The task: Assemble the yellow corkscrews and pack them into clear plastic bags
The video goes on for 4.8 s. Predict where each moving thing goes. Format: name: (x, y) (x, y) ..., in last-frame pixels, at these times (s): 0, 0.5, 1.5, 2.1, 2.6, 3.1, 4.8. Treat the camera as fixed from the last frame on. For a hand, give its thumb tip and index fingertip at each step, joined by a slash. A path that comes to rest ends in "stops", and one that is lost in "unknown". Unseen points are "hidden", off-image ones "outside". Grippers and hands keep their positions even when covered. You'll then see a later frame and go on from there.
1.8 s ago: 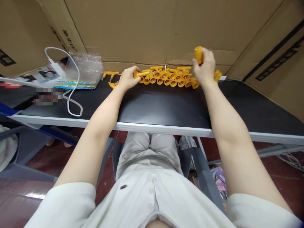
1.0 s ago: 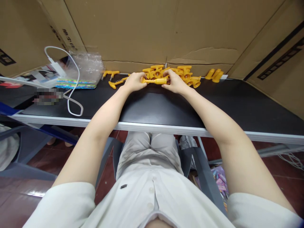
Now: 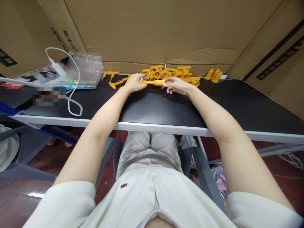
yellow T-handle screw: (147, 82) (146, 81) (146, 81) (191, 40) (184, 66) stops
yellow corkscrew sleeve: (159, 83) (160, 83) (160, 81) (191, 52) (184, 71) stops
left hand: (145, 85)/(146, 82) (147, 86)/(146, 81) (147, 85)/(146, 78) (145, 82)/(146, 71) (145, 84)/(146, 78) (144, 84)/(146, 82) unknown
right hand: (160, 85)/(163, 83) (159, 76)/(163, 84) (159, 74)/(162, 81) (177, 63)/(181, 53) (196, 63)/(197, 62) (208, 81)/(217, 73) unknown

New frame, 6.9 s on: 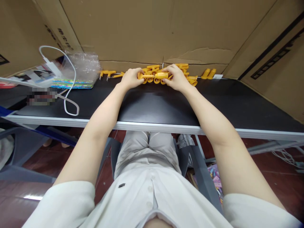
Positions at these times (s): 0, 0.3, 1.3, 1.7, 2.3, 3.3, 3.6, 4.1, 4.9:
left hand: (141, 81)/(143, 75) (140, 82)/(141, 75) (140, 85)/(141, 82) (141, 83)/(142, 81) (145, 81)/(146, 78) (143, 79)/(145, 75) (144, 80)/(145, 76) (143, 84)/(144, 79) (146, 83)/(146, 79)
right hand: (159, 81)/(159, 73) (163, 80)/(163, 72) (161, 84)/(162, 79) (160, 83)/(162, 77) (157, 81)/(159, 71) (160, 68)/(164, 75) (164, 62)/(163, 77) (160, 77)/(163, 80) (160, 77)/(164, 80)

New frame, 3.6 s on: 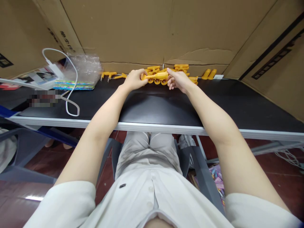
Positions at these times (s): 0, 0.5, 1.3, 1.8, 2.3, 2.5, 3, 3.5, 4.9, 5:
yellow T-handle screw: (147, 77) (147, 80) (147, 80) (147, 80) (146, 80) (147, 81) (146, 79) (184, 46) (166, 70) (171, 64)
yellow corkscrew sleeve: (161, 75) (159, 80) (160, 80) (160, 80) (159, 81) (159, 81) (160, 78) (194, 57) (173, 69) (171, 70)
left hand: (144, 81)/(146, 77) (143, 85)/(144, 80) (147, 84)/(146, 80) (149, 84)/(146, 81) (149, 85)/(146, 81) (148, 85)/(146, 81) (147, 84)/(146, 79) (140, 78)/(141, 67) (143, 83)/(145, 81) (143, 83)/(145, 82)
right hand: (164, 63)/(164, 78) (161, 78)/(163, 81) (161, 78)/(165, 81) (160, 73)/(164, 81) (160, 81)/(163, 81) (161, 82)/(163, 81) (161, 79)/(165, 76) (178, 61)/(181, 64) (171, 75)/(166, 67) (171, 75)/(167, 67)

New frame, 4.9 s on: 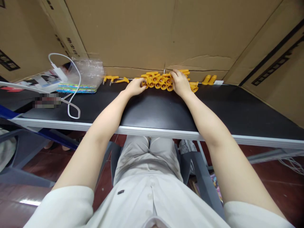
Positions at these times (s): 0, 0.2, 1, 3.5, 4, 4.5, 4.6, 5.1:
yellow T-handle screw: (167, 75) (171, 69) (171, 73) stops
yellow corkscrew sleeve: (174, 74) (172, 75) (175, 81) stops
yellow T-handle screw: (123, 80) (123, 80) (123, 80) (123, 80) (123, 80) (126, 76) (128, 75) (131, 80)
yellow corkscrew sleeve: (207, 79) (207, 79) (203, 79) (208, 85) (210, 84) (212, 82) (214, 82) (200, 79)
left hand: (144, 87)/(146, 85) (144, 87)/(146, 86) (144, 88)/(146, 88) (122, 88)/(117, 81) (122, 86)/(118, 84) (120, 79)/(119, 79) (121, 76)/(121, 77) (127, 74)/(128, 76)
right hand: (172, 80)/(166, 72) (172, 79)/(168, 72) (203, 76)/(207, 68) (198, 90)/(208, 88) unknown

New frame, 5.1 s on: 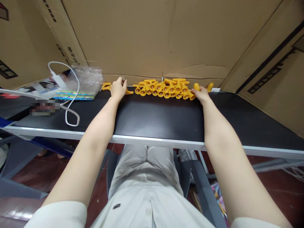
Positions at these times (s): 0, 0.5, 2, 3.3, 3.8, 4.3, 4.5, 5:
yellow T-handle screw: (126, 91) (129, 87) (131, 87) (133, 87) (127, 78) (139, 87) (141, 87) (144, 91)
yellow corkscrew sleeve: (197, 87) (192, 90) (196, 81) (195, 87) (189, 83) (183, 78) (178, 79) (164, 87)
left hand: (125, 81)/(126, 83) (130, 90)/(131, 87) (134, 92)/(135, 87) (136, 89)/(135, 86) (131, 81)/(130, 82) (137, 91)/(138, 85) (139, 92)/(141, 86) (142, 94)/(144, 90)
right hand: (192, 90)/(194, 90) (183, 91)/(186, 93) (194, 89)/(198, 84) (190, 93)/(189, 93) unknown

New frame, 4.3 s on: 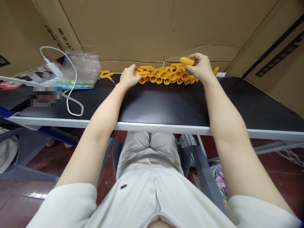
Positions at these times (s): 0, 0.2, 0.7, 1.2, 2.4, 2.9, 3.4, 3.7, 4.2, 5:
yellow T-handle screw: (141, 73) (143, 73) (146, 77) (146, 78) (148, 79) stops
yellow corkscrew sleeve: (187, 61) (182, 63) (167, 72) (170, 75) (162, 78) (163, 76) (163, 76) (164, 77) (162, 77) (161, 78)
left hand: (139, 79)/(139, 72) (141, 79)/(142, 73) (143, 81)/(146, 76) (143, 82)/(146, 79) (146, 83)/(147, 80) (146, 82)/(147, 78) (146, 82)/(148, 78) (146, 82)/(149, 77) (146, 83)/(149, 78) (150, 82)/(147, 78)
right hand: (184, 68)/(184, 60) (181, 70)/(183, 59) (163, 80)/(166, 68) (168, 83)/(170, 73) (162, 84)/(167, 76) (162, 70)/(166, 79) (159, 75)/(165, 77) (163, 65)/(163, 82) (160, 74)/(166, 80) (161, 66)/(163, 82)

